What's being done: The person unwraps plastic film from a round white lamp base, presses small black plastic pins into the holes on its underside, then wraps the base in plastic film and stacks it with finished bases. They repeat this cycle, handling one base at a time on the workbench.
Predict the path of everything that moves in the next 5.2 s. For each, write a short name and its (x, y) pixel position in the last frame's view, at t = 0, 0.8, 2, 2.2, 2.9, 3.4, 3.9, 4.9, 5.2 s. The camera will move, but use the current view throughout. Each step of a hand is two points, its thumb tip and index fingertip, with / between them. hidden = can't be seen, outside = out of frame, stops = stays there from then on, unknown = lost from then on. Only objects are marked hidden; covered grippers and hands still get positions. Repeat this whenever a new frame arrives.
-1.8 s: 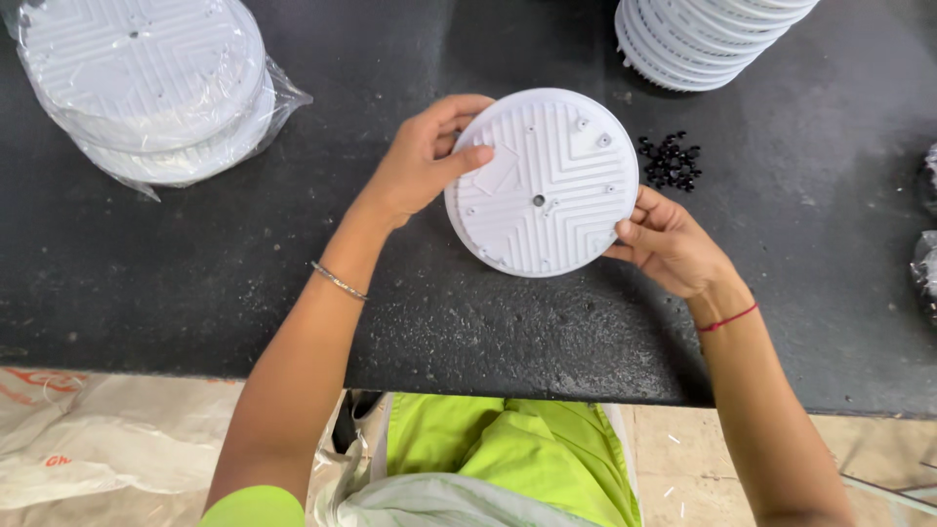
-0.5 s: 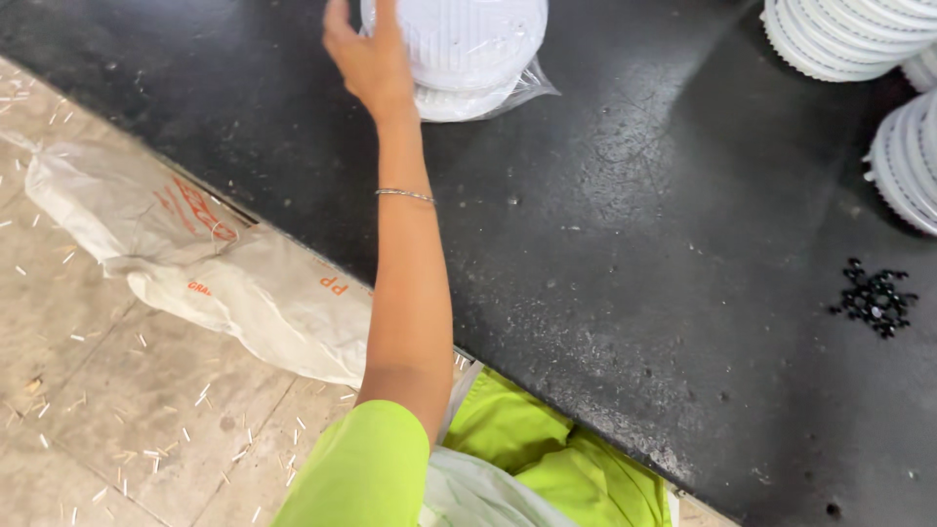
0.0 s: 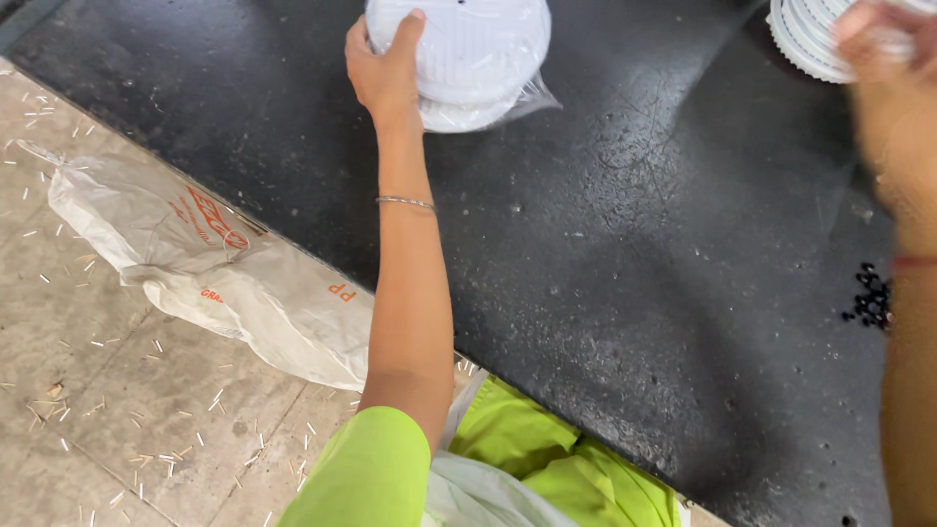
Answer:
round white ribbed lamp base: (461, 35) (679, 139) (733, 207) (737, 209) (751, 252) (744, 256) (741, 249) (764, 255) (770, 249)
clear plastic film bag: (461, 41) (683, 132) (730, 199) (734, 203) (745, 246) (743, 249) (769, 247) (811, 258) (818, 255)
left hand: (418, 7)/outside (636, 96)/(619, 53) (783, 275)/(829, 218) (792, 253)/(814, 220) (806, 221)/(811, 216) (809, 206)/(805, 207) (825, 173)/(818, 174) (879, 317)/(854, 284) (893, 303)/(865, 286)

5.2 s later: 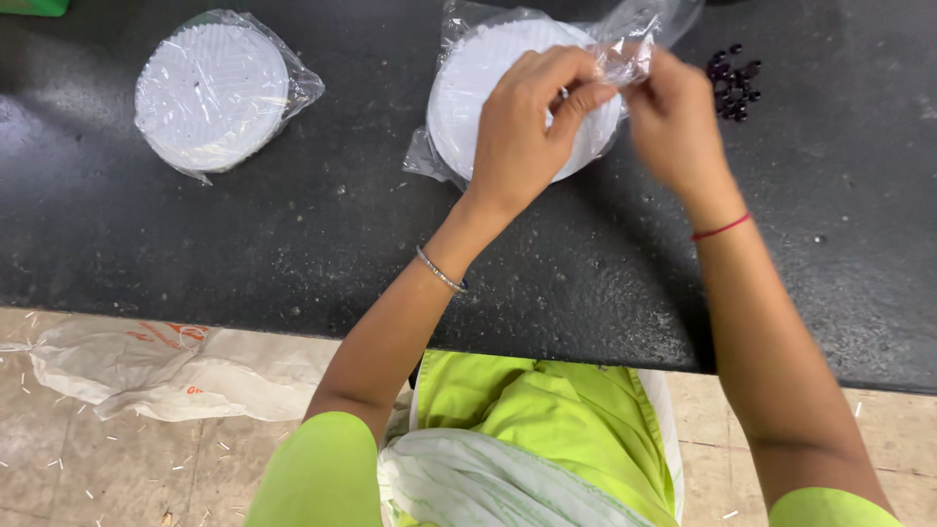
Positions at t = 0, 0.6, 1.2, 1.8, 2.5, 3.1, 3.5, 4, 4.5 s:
round white ribbed lamp base: (512, 100) (523, 97) (533, 93) (543, 94) (546, 100) (544, 105) stops
clear plastic film bag: (553, 81) (572, 97) (567, 96) (451, 92) (455, 164) (406, 87) (420, 109) (412, 128) (399, 128)
left hand: (611, 89)/(590, 86) (440, 60)/(417, 46) (448, 81)/(452, 88) (308, 48)/(322, 46) (456, 164)/(438, 81) (368, 97)/(374, 66) (394, 101)/(398, 89) (412, 92)/(396, 92) (376, 95)/(368, 69)
right hand: (628, 81)/(606, 54) (626, 98)/(628, 78) (627, 96)/(628, 83) (645, 79)/(632, 72) (645, 83)/(632, 79) (640, 89)/(625, 86) (640, 89)/(626, 85) (636, 94)/(621, 87) (781, 65)/(773, 50)

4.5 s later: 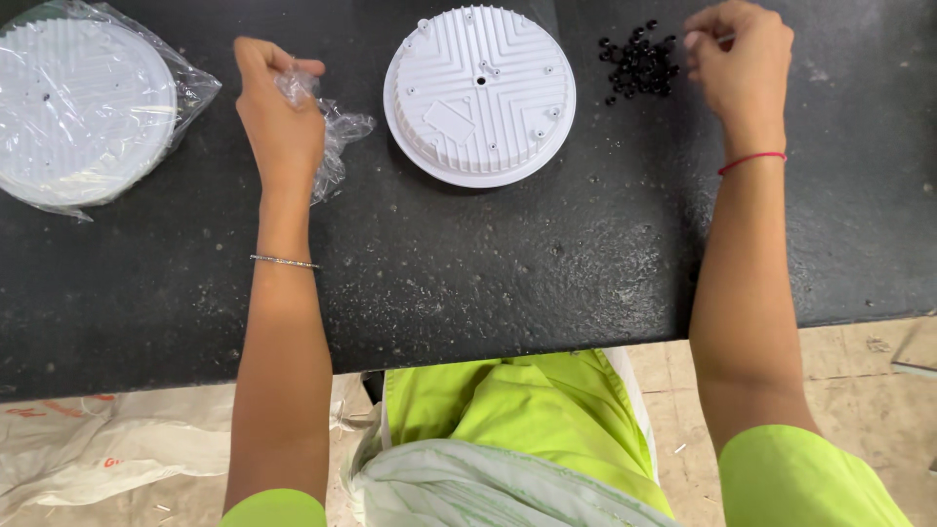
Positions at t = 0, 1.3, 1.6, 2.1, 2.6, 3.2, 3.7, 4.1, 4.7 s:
clear plastic film bag: (328, 129) (328, 133) (331, 135) (335, 133) (333, 119) (334, 108) (334, 111) (347, 121) (363, 125)
small black plastic pin: hidden hidden hidden (608, 79) (554, 39) (479, 74) (481, 72) (480, 72) (512, 87)
left hand: (295, 93)/(282, 64) (325, 63)/(294, 89) (328, 65)/(297, 89) (337, 66)/(301, 75) (337, 61)/(300, 59) (338, 52)/(308, 50) (339, 55)/(307, 51) (352, 61)/(316, 54) (369, 82)/(356, 63)
right hand: (699, 37)/(691, 23) (620, 81)/(622, 68) (626, 76)/(624, 55) (616, 87)/(617, 61) (572, 53)/(562, 32) (491, 78)/(476, 59) (509, 66)/(486, 50) (514, 72)/(487, 72) (517, 74)/(487, 77)

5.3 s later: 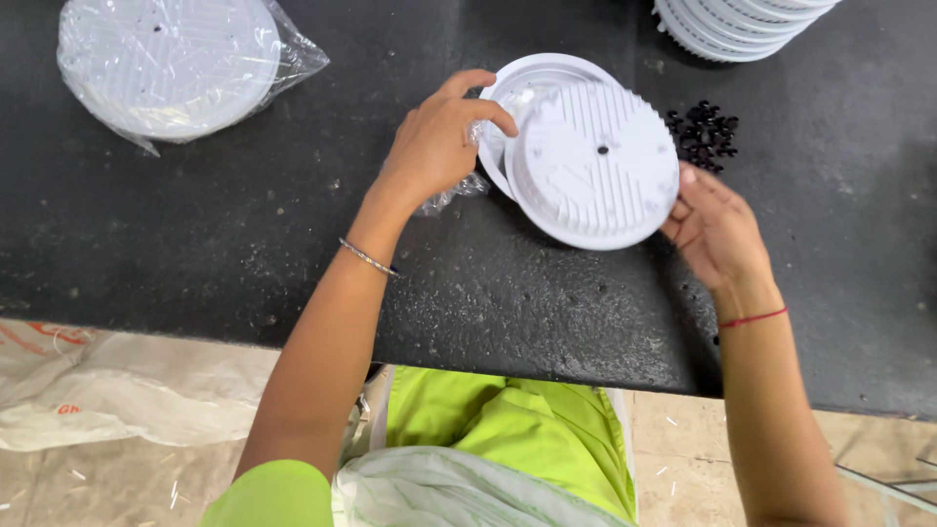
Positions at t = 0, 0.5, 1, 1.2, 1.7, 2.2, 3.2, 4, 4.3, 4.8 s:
round white ribbed lamp base: (597, 164) outside hidden hidden hidden hidden hidden hidden hidden hidden
round white ribbed lamp base: (545, 120) (545, 120) (545, 120) (545, 120) (545, 120) (545, 120) (545, 120) (573, 131) (594, 129) (587, 156)
clear plastic film bag: (458, 179) (429, 136) (419, 133) (416, 135) (420, 139) (419, 136) (429, 145) (437, 143) (456, 143) (449, 177)
left hand: (457, 141)/(501, 125) (430, 98)/(450, 61) (429, 82)/(433, 54) (426, 82)/(428, 55) (431, 87)/(433, 65) (429, 85)/(431, 62) (430, 108)/(467, 72) (464, 127)/(493, 114) (478, 111)/(494, 94) (497, 128)/(497, 124)
right hand: (688, 174)/(660, 168) (871, 22)/outside outside outside (842, 39)/(848, 25) (850, 24)/(859, 8) (649, 168)/(641, 136) (645, 163)/(636, 153) (679, 134)/(672, 129) (668, 128)/(662, 122)

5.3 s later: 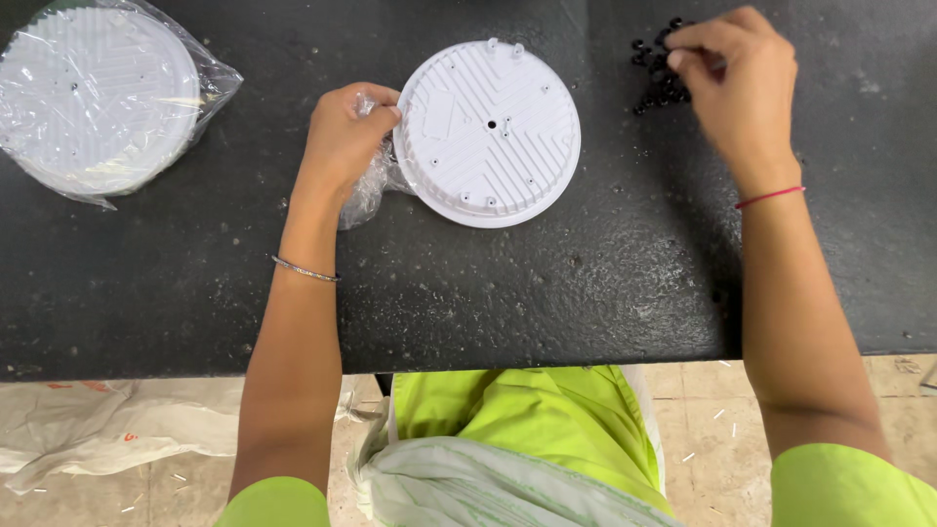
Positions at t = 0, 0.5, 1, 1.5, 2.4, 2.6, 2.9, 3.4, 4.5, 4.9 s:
round white ribbed lamp base: (488, 133) (487, 141) (486, 143) (490, 144) (527, 152) stops
clear plastic film bag: (370, 173) (373, 180) (374, 181) (377, 184) (421, 201) stops
small black plastic pin: hidden hidden hidden (635, 103) (529, 143) stops
left hand: (395, 110)/(401, 103) (424, 112)/(402, 117) (426, 117)/(398, 126) (428, 119)/(399, 125) (472, 138)/(431, 138) stops
right hand: (684, 59)/(679, 41) (644, 108)/(647, 99) (665, 98)/(659, 87) (647, 111)/(647, 95) (544, 149)/(534, 132) stops

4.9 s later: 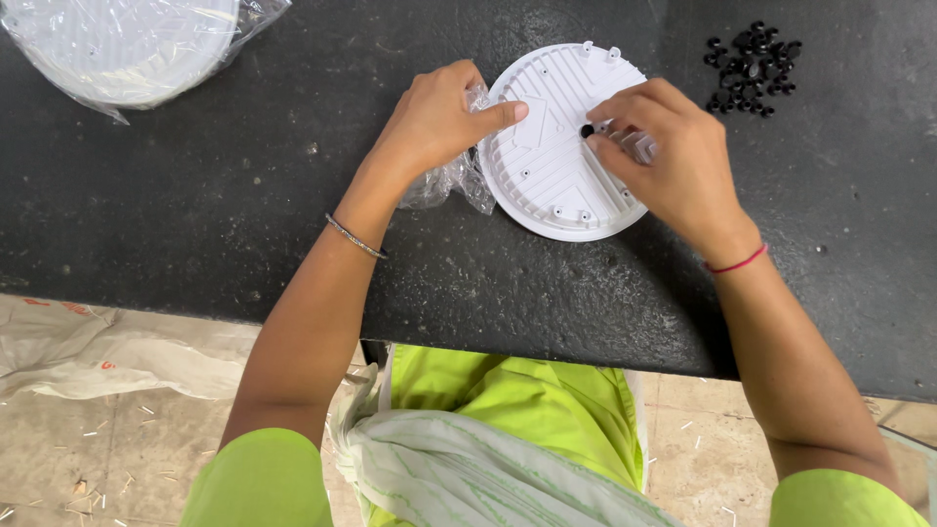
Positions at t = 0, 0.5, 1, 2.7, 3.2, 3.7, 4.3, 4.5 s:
clear plastic film bag: (455, 173) (454, 172) (453, 174) (353, 63) (358, 63) (407, 77) (532, 106) (540, 110)
left hand: (523, 116)/(476, 104) (521, 116)/(474, 104) (522, 114)/(475, 108) outside outside outside (558, 62)/(566, 9) (541, 117)/(565, 40)
right hand: (600, 143)/(598, 117) (613, 147)/(593, 132) (632, 142)/(593, 137) unknown

